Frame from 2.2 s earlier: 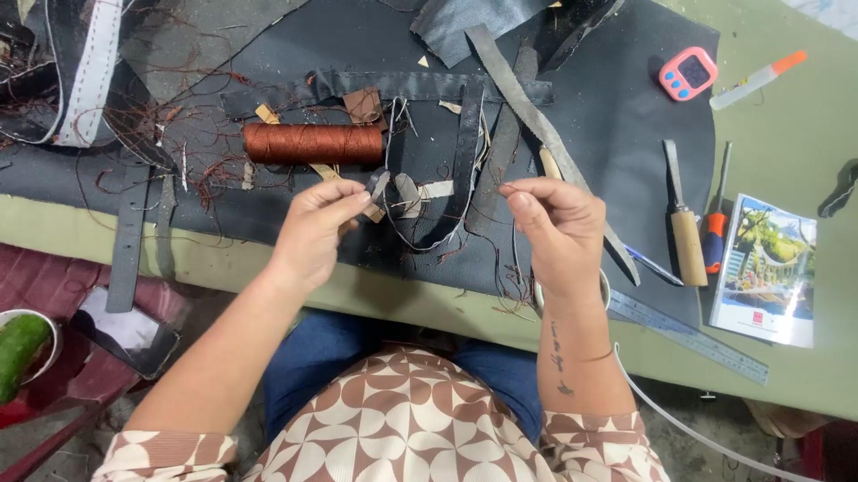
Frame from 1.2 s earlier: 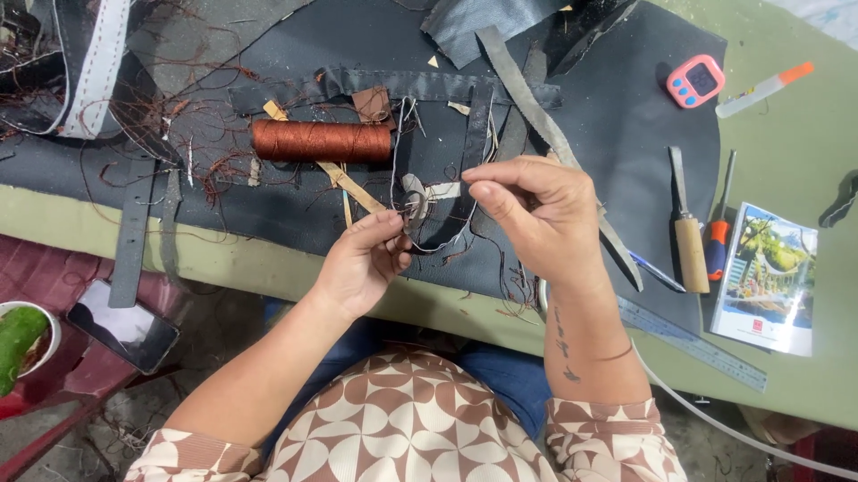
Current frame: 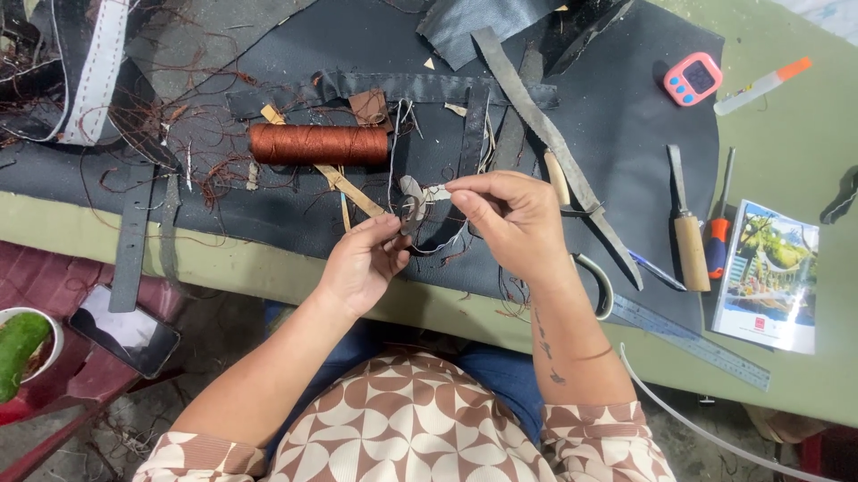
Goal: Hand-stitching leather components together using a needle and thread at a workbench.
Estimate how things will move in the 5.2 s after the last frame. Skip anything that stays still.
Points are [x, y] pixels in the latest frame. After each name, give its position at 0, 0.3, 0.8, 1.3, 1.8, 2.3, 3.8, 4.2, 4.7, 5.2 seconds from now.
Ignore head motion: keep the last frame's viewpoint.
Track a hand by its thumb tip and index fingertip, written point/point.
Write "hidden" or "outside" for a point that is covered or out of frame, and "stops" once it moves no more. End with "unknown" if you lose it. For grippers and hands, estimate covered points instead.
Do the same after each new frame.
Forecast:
small dark leather loop: [409, 212] [408, 214] [404, 215] [405, 213] [407, 214] [409, 214] [433, 242] [434, 255] stops
needle with brown thread: [445, 190] [443, 181] [442, 176] [449, 174] [447, 176] [441, 181] [434, 261] hidden hidden hidden
left hand: [398, 224]/[400, 221] [398, 225]/[400, 223] [393, 224]/[396, 224] [394, 223]/[397, 223] [395, 225]/[398, 225] [398, 224]/[401, 223] [422, 255]/[425, 252] [431, 269]/[435, 265] stops
right hand: [454, 189]/[448, 185] [451, 182]/[446, 181] [453, 175]/[446, 174] [459, 172]/[451, 168] [457, 174]/[450, 172] [451, 178]/[442, 177] [440, 266]/[432, 262] [446, 252]/[437, 248] stops

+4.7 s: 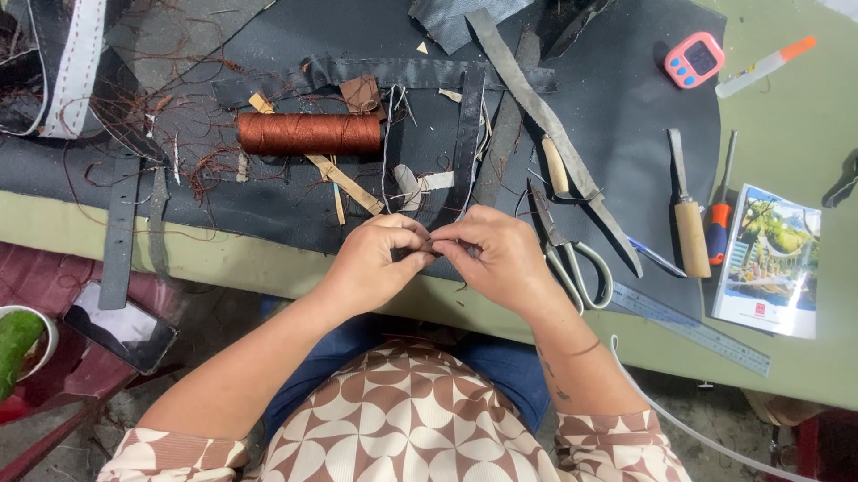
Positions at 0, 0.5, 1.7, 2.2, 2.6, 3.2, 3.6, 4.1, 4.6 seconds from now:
small dark leather loop: [428, 244] [425, 244] [423, 233] [441, 245] [439, 238] [425, 229] [417, 218] [426, 260] [432, 252]
needle with brown thread: hidden hidden [413, 242] [420, 246] [425, 250] [432, 257] [446, 282] [440, 221] [426, 196]
left hand: [427, 259]/[431, 257] [426, 255]/[429, 256] [406, 236]/[410, 238] [426, 257]/[428, 254] [424, 252]/[428, 250] [411, 235]/[413, 236] [404, 229]/[408, 229] [435, 282]/[437, 281] [435, 276]/[431, 283]
right hand: [440, 239]/[431, 237] [441, 240]/[431, 237] [421, 256]/[420, 244] [433, 248]/[428, 212] [426, 246]/[413, 224] [441, 271]/[436, 275] [455, 298]/[447, 294] [449, 220]/[448, 221] [439, 197]/[439, 196]

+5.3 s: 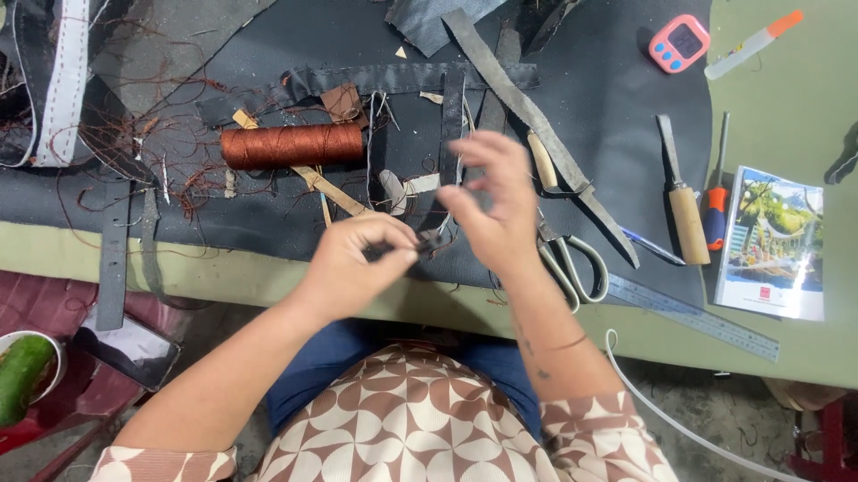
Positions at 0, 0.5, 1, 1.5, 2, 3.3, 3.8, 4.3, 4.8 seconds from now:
small dark leather loop: [426, 242] [409, 224] [416, 219] [426, 232] [424, 223] [427, 239] [426, 233] [425, 226] [424, 219]
needle with brown thread: [402, 223] [399, 239] [409, 235] [418, 251] [424, 248] [437, 226] [439, 205] [433, 204] [417, 243]
left hand: [409, 253]/[410, 257] [396, 230]/[402, 227] [406, 236]/[407, 232] [409, 236]/[412, 233] [409, 228]/[413, 225] [420, 255]/[429, 261] [439, 265]/[442, 266] [440, 266]/[442, 272] [412, 223]/[415, 224]
right hand: [441, 183]/[453, 147] [410, 241]/[412, 227] [405, 237]/[414, 235] [414, 259]/[422, 263] [431, 271]/[440, 283] [443, 219]/[442, 222] [440, 199]/[441, 196] [433, 200]/[436, 191] [429, 239]/[430, 227]

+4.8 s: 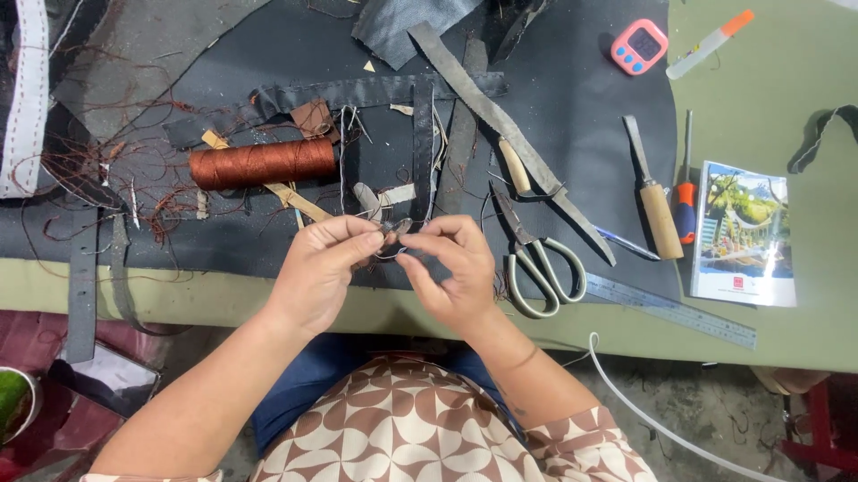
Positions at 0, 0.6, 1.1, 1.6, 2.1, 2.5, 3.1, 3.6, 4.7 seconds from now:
small dark leather loop: [398, 230] [396, 230] [392, 224] [398, 230] [388, 220] [382, 217] [393, 227] [395, 232] [398, 240]
needle with brown thread: [393, 254] [392, 242] [395, 259] [399, 254] [370, 215] [367, 213] [390, 242] [399, 251] [426, 227]
left hand: [386, 235]/[390, 236] [389, 240]/[391, 237] [388, 235]/[387, 234] [391, 241]/[390, 240] [377, 234]/[372, 243] [369, 232]/[364, 238] [387, 245]/[386, 244] stops
right hand: [403, 250]/[404, 238] [389, 245]/[395, 234] [404, 274]/[411, 281] [420, 267]/[433, 281] [404, 295]/[407, 300] [420, 279]/[415, 270] [394, 244]/[386, 221] [402, 255]/[402, 255] [429, 223]/[423, 228]

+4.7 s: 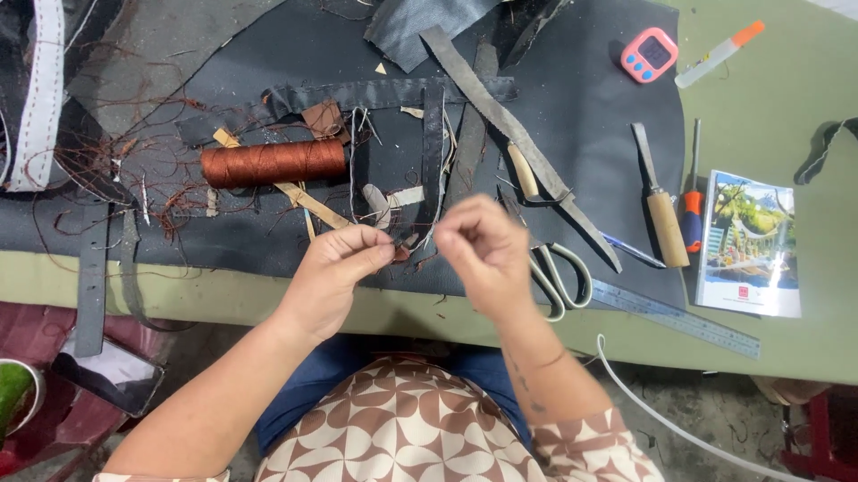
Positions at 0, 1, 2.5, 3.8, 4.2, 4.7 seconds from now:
small dark leather loop: [406, 242] [400, 232] [406, 241] [414, 250] [416, 262] [414, 257]
needle with brown thread: [436, 230] [414, 242] [417, 252] [427, 264] [431, 272] [427, 276]
left hand: [395, 248]/[396, 250] [401, 242]/[396, 250] [395, 253]/[396, 254] [404, 267]/[400, 269] [401, 281]/[403, 281] [400, 265]/[404, 272]
right hand: [439, 227]/[433, 231] [419, 242]/[418, 247] [422, 256]/[420, 264] [431, 267]/[433, 263] [431, 275]/[433, 269] [426, 282]/[432, 276]

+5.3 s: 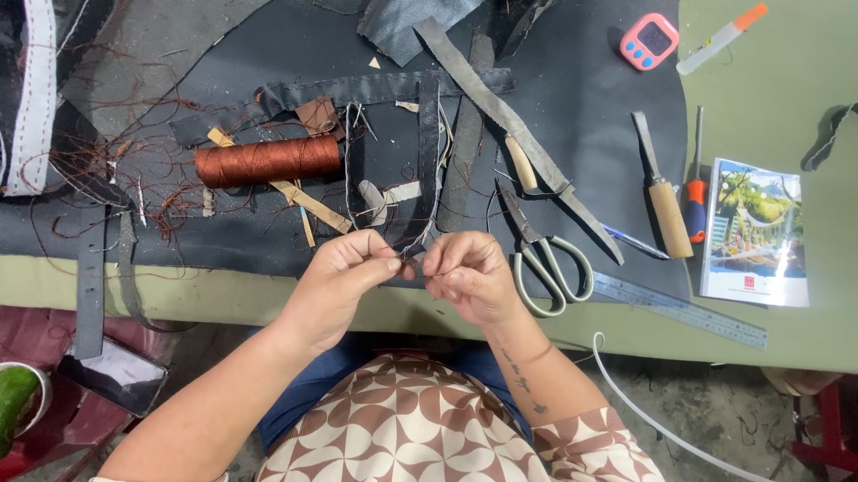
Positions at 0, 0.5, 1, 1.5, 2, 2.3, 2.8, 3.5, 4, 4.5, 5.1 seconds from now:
small dark leather loop: [413, 261] [400, 241] stops
needle with brown thread: [425, 273] [418, 256] [407, 262] [412, 259] [415, 264] [412, 264] [412, 258] stops
right hand: [444, 278]/[447, 272] [425, 253]/[422, 249] [408, 265]/[412, 274] [410, 264]/[421, 268] [416, 268]/[419, 266] [414, 266]/[422, 268] [414, 260]/[427, 259] [416, 256]/[436, 246] [411, 256]/[433, 259] [412, 258]/[434, 260] [412, 255]/[417, 258]

